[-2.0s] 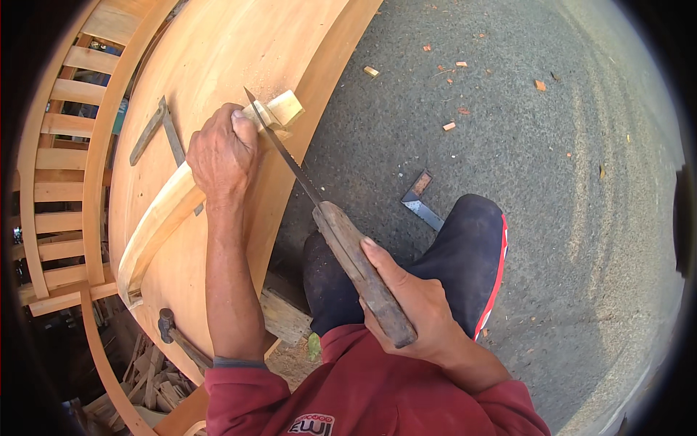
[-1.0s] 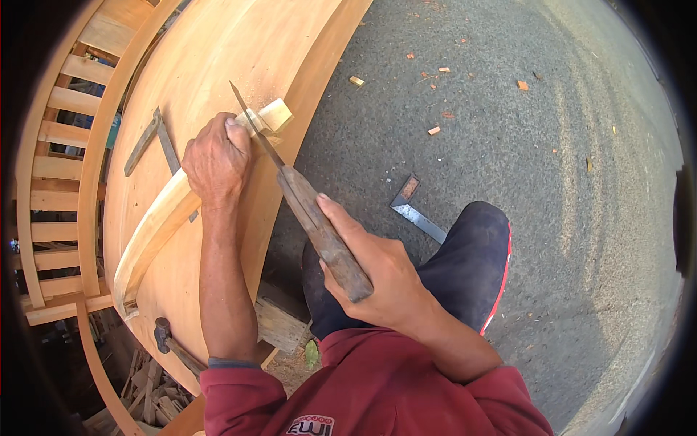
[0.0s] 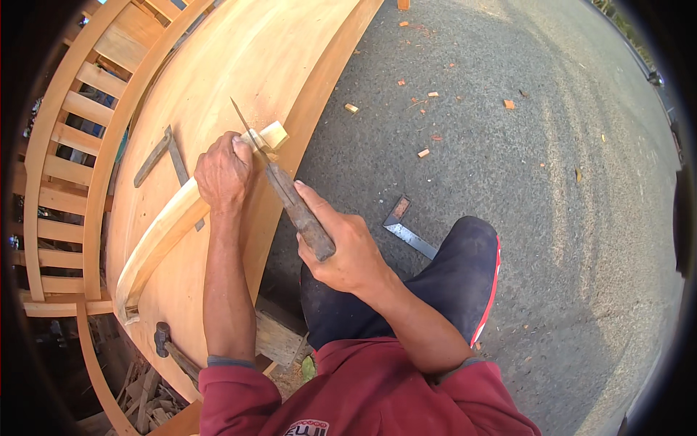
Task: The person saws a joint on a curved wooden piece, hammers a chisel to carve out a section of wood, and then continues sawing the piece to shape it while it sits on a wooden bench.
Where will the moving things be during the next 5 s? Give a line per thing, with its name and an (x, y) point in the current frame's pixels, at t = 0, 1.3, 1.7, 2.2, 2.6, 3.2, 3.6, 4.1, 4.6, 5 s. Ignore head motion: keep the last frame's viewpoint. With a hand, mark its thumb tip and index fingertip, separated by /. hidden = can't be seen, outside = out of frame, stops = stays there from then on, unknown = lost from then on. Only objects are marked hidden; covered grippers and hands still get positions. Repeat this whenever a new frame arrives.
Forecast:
hand saw with wooden handle: (283, 187) (466, 194) stops
hammer with wooden handle: (178, 353) (178, 353) (187, 358) (326, 252) (480, 214) (569, 96) (492, 98) (548, 107) (415, 78) (493, 76)
chisel with white-capped handle: hidden (194, 371) (208, 384) (200, 265) (350, 94) (337, 88) (328, 112) (311, 85) (290, 100) (295, 99)
left hand: (239, 140)/(237, 142) (219, 388)/(201, 375) (222, 393)/(214, 379) (221, 269)/(194, 247) (378, 94)/(363, 81) (365, 80)/(345, 75) (355, 109)/(338, 100) (336, 75)/(314, 77) (322, 94)/(298, 94) (327, 86)/(303, 89)
right hand: (307, 245)/(307, 184) (230, 378)/(206, 356) (217, 372)/(188, 338) (340, 296)/(333, 261) (467, 245)/(467, 221) (548, 88)/(558, 78) (473, 121)/(478, 100) (524, 112)/(536, 94) (418, 96)/(419, 83) (476, 82)/(482, 66)

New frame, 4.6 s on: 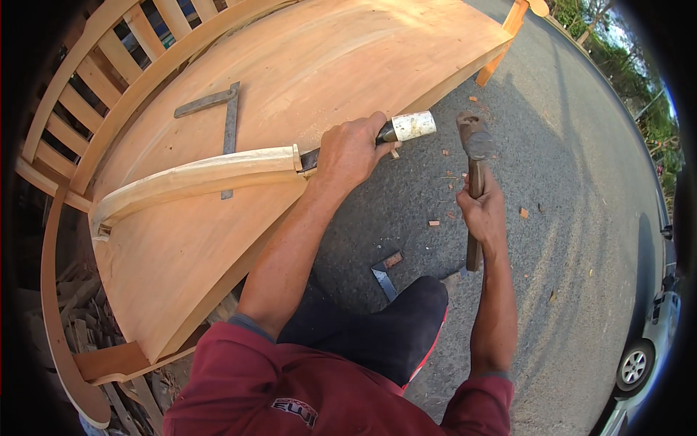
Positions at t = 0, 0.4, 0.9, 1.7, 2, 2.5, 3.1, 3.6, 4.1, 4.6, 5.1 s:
hammer with wooden handle: (476, 180) (534, 216) (460, 183) (464, 219) (507, 174) (494, 189) (448, 177) (433, 194) (486, 223) (393, 251) (370, 260)
chisel with white-capped handle: (370, 137) (372, 138) (354, 138) (358, 150) (355, 147) (358, 161) (347, 157) (322, 162) (329, 179) (166, 283) (149, 291)
left hand: (399, 149)/(379, 136) (406, 145)/(385, 135) (390, 148)/(369, 136) (399, 157)/(378, 144) (400, 153)/(375, 143) (403, 167)/(381, 152) (397, 159)/(370, 145) (376, 163)/(354, 149) (380, 184)/(369, 166) (210, 282)/(204, 261) (168, 298)/(163, 271)
right hand: (467, 192)/(474, 181) (518, 209)/(529, 198) (452, 189)/(456, 178) (452, 224)/(460, 213) (484, 178)/(494, 165) (480, 200)/(489, 187) (454, 186)/(463, 177) (433, 203)/(437, 188) (476, 218)/(489, 204) (397, 240)/(404, 229) (336, 171)/(344, 159)

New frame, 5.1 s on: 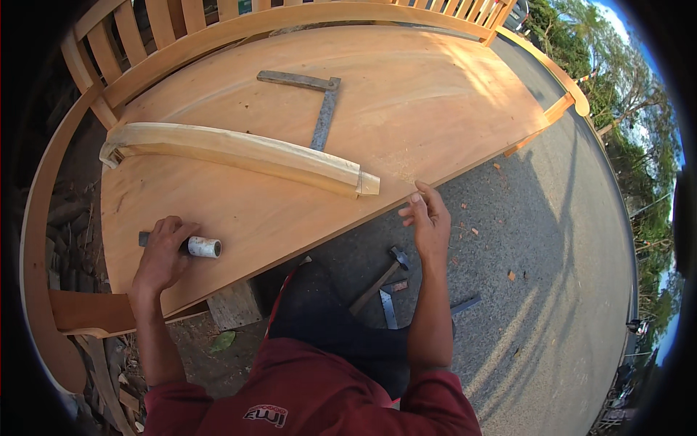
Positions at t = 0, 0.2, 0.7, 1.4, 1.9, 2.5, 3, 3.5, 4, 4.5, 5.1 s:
hand saw with wooden handle: (460, 306) (460, 306) (460, 306) (460, 306) (460, 306) (446, 316) (449, 315) (446, 237) (419, 217) (414, 218) (413, 220)
curved wooden piece: (245, 152) (249, 148) (278, 157) (274, 189) (274, 188) (292, 192) (286, 175) (281, 167) (282, 169) stops
left hand: (190, 258)/(196, 228) (230, 209)/(237, 155) (214, 177)/(244, 122) (224, 211)/(227, 168) (275, 182)/(269, 147) (376, 138)/(369, 118) (394, 195)/(402, 166) (407, 160)/(398, 161) stops
right hand: (413, 197)/(415, 188) (371, 178)/(369, 177) (411, 198)/(414, 181) (420, 204)/(426, 201) (412, 223)/(414, 209) (417, 315)/(432, 311) (430, 314)/(450, 305) (435, 281)/(456, 265) (409, 264)/(437, 240) (404, 270)/(435, 240) (407, 271)/(435, 240)

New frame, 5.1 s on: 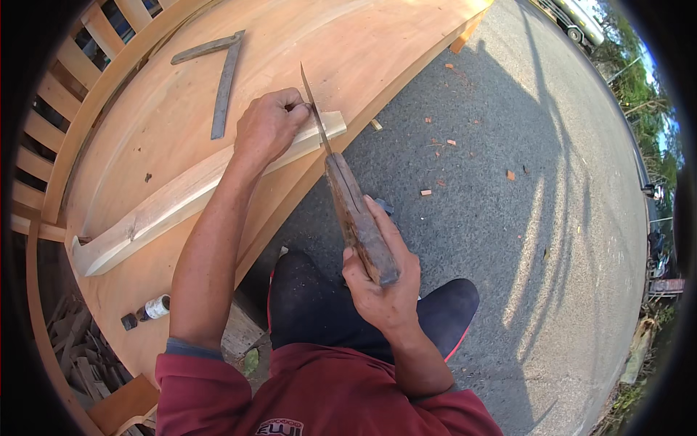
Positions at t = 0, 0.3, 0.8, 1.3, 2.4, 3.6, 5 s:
hand saw with wooden handle: (340, 177) (345, 195) (333, 156) (331, 159) (335, 151) (341, 192) (333, 170)
right hand: (348, 251)/(369, 195) (350, 263)/(373, 206) (343, 239)/(359, 180) (341, 240)/(358, 182) (343, 238)/(363, 177) (352, 265)/(371, 205) (346, 259)/(364, 201)

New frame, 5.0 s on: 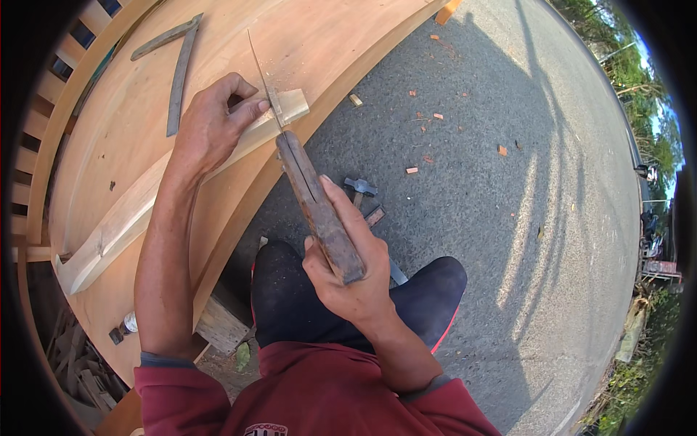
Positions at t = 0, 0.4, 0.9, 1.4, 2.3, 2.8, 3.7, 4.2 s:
hand saw with wooden handle: (295, 159) (294, 165) (319, 220) (301, 187) (282, 132) (300, 204) (302, 204) (286, 131)
left hand: (263, 103)/(250, 105) (263, 102)/(249, 104) (263, 102)/(248, 103) (251, 87)/(236, 109) (251, 86)/(235, 108) (245, 86)/(229, 106) stops
right hand: (316, 263)/(332, 195) (316, 263)/(331, 199) (330, 289)/(349, 232) (306, 260)/(329, 184) (296, 227)/(315, 155) (319, 288)/(338, 224) (311, 269)/(335, 188) (297, 233)/(312, 157)

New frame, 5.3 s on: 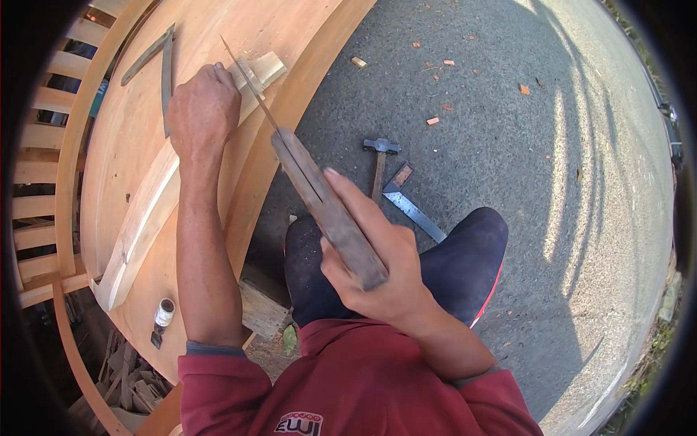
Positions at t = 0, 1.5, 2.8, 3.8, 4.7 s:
hand saw with wooden handle: (296, 161) (297, 174) (268, 107) (302, 164) (285, 128)
right hand: (320, 223)/(322, 145) (314, 248)/(329, 158) (300, 190)/(297, 116) (330, 234)/(328, 169) (318, 206)/(315, 140)

